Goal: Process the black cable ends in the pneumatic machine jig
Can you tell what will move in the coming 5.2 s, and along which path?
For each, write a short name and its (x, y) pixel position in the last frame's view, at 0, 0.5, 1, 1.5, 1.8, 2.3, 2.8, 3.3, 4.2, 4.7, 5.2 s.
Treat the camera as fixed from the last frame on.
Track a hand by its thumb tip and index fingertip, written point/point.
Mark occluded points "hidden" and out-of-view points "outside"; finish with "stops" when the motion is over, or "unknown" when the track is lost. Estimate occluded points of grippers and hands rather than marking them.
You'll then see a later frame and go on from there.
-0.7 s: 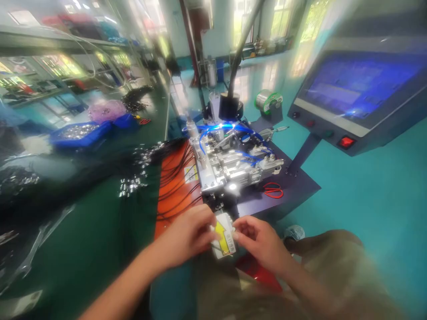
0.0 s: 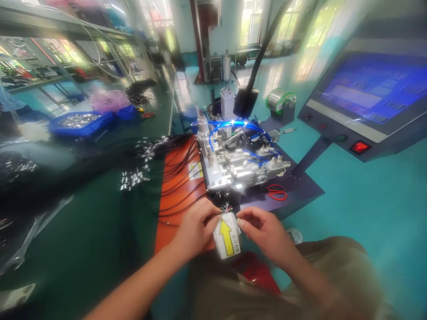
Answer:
red-handled scissors: (276, 193) (276, 193) (276, 193) (276, 193) (276, 193) (276, 193) (276, 193) (276, 193) (279, 199) (250, 215) (248, 217)
right hand: (239, 222)/(237, 221) (229, 215)/(227, 216) (228, 213)/(225, 215) (227, 212)/(224, 214) (227, 211)/(225, 215) (226, 212)/(224, 217) (234, 213)/(233, 213) (231, 207)/(232, 214) (285, 204)/(281, 203) (250, 217)/(249, 216) (248, 219)/(249, 222)

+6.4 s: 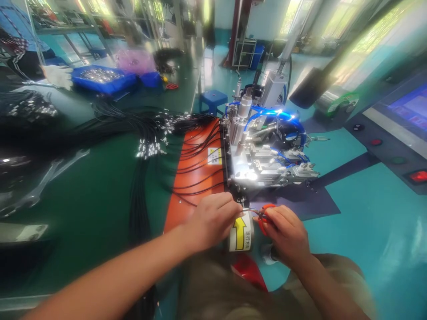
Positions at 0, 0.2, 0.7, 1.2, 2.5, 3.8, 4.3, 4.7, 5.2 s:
red-handled scissors: (263, 217) (274, 211) (285, 199) stops
left hand: (238, 212)/(238, 214) (237, 211)/(236, 215) (234, 209)/(238, 212) (238, 210)/(241, 210) (237, 210)/(240, 209) (225, 201)/(236, 199) stops
right hand: (264, 219)/(264, 226) (274, 211)/(271, 211) (291, 201)/(285, 197) (248, 214)/(249, 211) (251, 204)/(252, 203) (249, 193)/(249, 203) stops

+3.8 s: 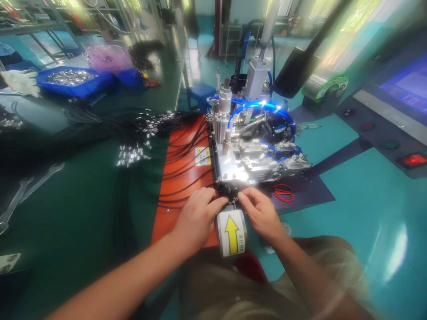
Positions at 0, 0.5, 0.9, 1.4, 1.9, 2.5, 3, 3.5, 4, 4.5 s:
right hand: (240, 194)/(241, 204) (240, 194)/(240, 203) (240, 194)/(240, 203) (241, 194)/(240, 203) (241, 194)/(240, 203) (239, 195)/(239, 202) (239, 194)/(238, 203) (242, 192)/(236, 197) (240, 194)/(238, 198) (240, 194)/(239, 200)

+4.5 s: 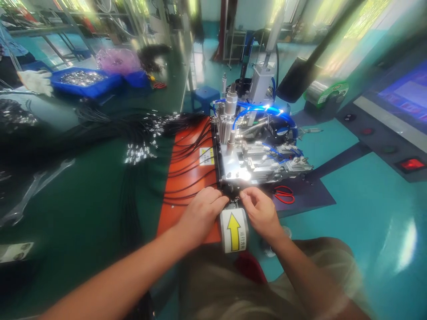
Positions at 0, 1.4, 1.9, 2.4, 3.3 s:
left hand: (223, 204)/(228, 204) (217, 202)/(223, 202) stops
right hand: (242, 193)/(241, 199) (252, 198)/(252, 207) (274, 201)/(274, 208) (286, 210)/(286, 216) (298, 213)/(294, 215)

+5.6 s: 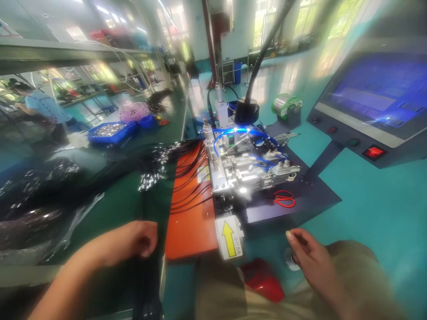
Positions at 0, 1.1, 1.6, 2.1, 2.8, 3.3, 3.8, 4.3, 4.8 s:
small bunch of black cables: (147, 233) (175, 231) stops
left hand: (143, 251)/(146, 256) (231, 218)/(235, 219) (227, 216)/(233, 212) (227, 215)/(231, 211) (226, 213)/(231, 210) (226, 213)/(229, 211) (225, 218)/(230, 216) (225, 218)/(230, 216) (224, 215)/(228, 214)
right hand: (287, 235)/(287, 242) (239, 227)/(237, 217) (235, 212)/(236, 214) (236, 209)/(236, 211) (233, 207)/(234, 211) (232, 206)/(232, 207) (236, 211)/(236, 212) (240, 206)/(244, 216) (239, 204)/(244, 214)

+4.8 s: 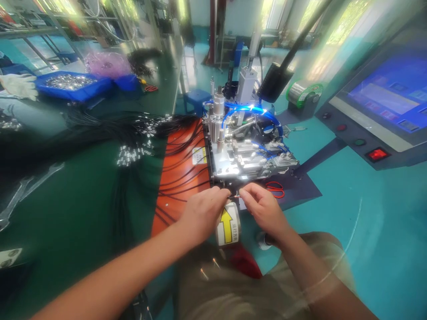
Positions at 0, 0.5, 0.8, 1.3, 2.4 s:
left hand: (224, 201)/(227, 200) (214, 198)/(222, 196) (212, 199)/(220, 196) (214, 198)/(221, 197) (217, 199)/(223, 198)
right hand: (242, 191)/(245, 202) (235, 188)/(235, 198) stops

